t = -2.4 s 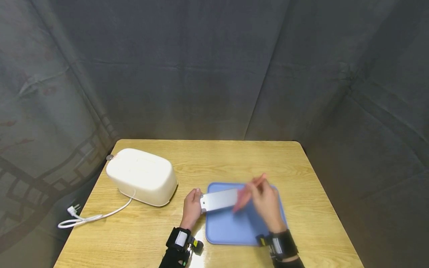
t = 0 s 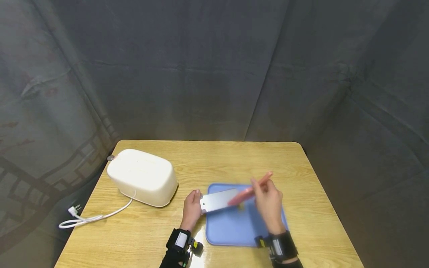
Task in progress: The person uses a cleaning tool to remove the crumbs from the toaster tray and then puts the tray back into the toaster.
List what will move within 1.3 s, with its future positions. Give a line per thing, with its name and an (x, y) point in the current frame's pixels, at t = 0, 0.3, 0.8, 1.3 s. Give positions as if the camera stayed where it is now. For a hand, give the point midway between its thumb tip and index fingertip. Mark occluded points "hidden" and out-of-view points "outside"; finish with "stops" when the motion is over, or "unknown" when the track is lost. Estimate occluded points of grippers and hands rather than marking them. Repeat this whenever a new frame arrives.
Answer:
pink hand brush: (247, 193) (249, 193) (261, 186) (278, 180)
right hand: (258, 184) (260, 184) (271, 177) (284, 169)

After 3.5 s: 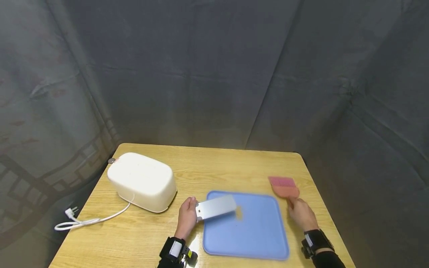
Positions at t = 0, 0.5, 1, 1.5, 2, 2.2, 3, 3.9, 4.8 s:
silver toaster crumb tray: (216, 207) (216, 206) (215, 204) (214, 198) (213, 192) (211, 190) (205, 192) (200, 203) (190, 204)
left hand: (198, 204) (197, 203) (197, 202) (198, 200) (202, 201) (204, 201) (207, 207) (167, 178) (165, 176)
right hand: (293, 205) (293, 208) (287, 200) (241, 210) (215, 216) (214, 212) (220, 202) (219, 203) (209, 203)

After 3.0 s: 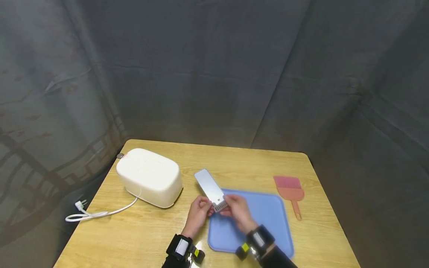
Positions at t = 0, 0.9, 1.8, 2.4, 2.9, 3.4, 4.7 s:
silver toaster crumb tray: (210, 189) (206, 201) (196, 201) (192, 199) (190, 198) (187, 197) (181, 197)
left hand: (212, 204) (174, 174) (172, 172) stops
right hand: (225, 199) (224, 201) (215, 201) (209, 199) (207, 198) (200, 196) (189, 192)

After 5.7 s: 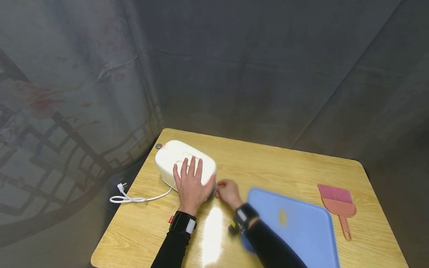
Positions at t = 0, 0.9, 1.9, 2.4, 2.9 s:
left hand: (209, 169) (207, 171) (195, 194) stops

